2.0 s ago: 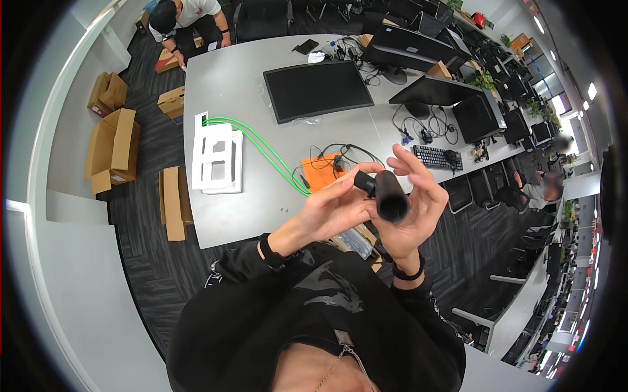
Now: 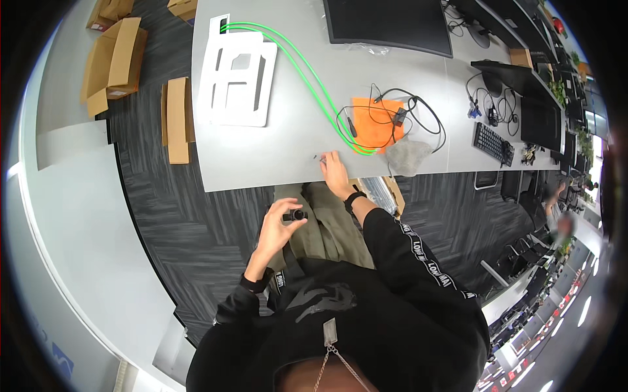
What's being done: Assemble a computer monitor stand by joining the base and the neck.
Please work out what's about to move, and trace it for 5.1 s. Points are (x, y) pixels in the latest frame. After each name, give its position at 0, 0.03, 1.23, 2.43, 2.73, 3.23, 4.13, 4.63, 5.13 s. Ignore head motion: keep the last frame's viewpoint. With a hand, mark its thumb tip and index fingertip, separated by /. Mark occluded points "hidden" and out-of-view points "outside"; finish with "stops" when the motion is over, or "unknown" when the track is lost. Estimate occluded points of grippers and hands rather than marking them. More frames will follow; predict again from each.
black tubular stand neck: (295, 216) (295, 214) (287, 201) (389, 213) (381, 206) (379, 205) (383, 212) (383, 211) hidden
plastic-wrapped silver stand base: (378, 194) (378, 194) (378, 194) (378, 194) (378, 194) (378, 178) stops
left hand: (303, 220)/(298, 206) (303, 219)/(298, 205) (298, 208)/(296, 193) (368, 202)/(363, 198) (371, 183)/(360, 184) (376, 171)/(372, 174) (372, 183)/(366, 181) (369, 186)/(363, 176) (357, 193)/(354, 190)
right hand: (321, 164)/(324, 156) (321, 163)/(324, 156) (324, 164)/(327, 157) (387, 217)/(391, 219) (379, 210)/(383, 211) (376, 204)/(379, 208) (380, 213)/(384, 216) (381, 212)/(384, 215) (374, 215)/(378, 216)

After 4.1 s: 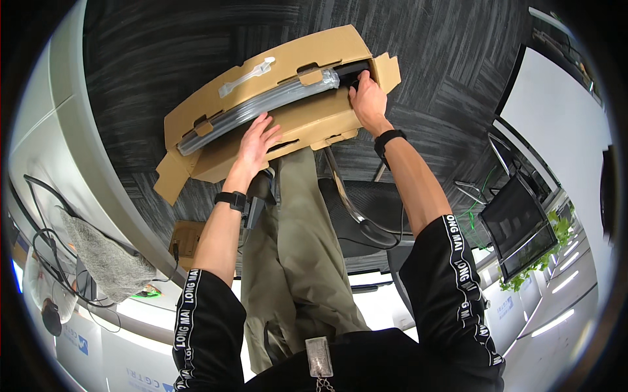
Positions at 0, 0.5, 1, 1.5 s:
left hand: (263, 118)/(268, 113) (272, 121)/(260, 112) (271, 171)/(271, 159) (272, 319)/(271, 304)
right hand: (353, 89)/(363, 81) (351, 87)/(362, 81) (343, 119)/(351, 107) (318, 279)/(315, 249)

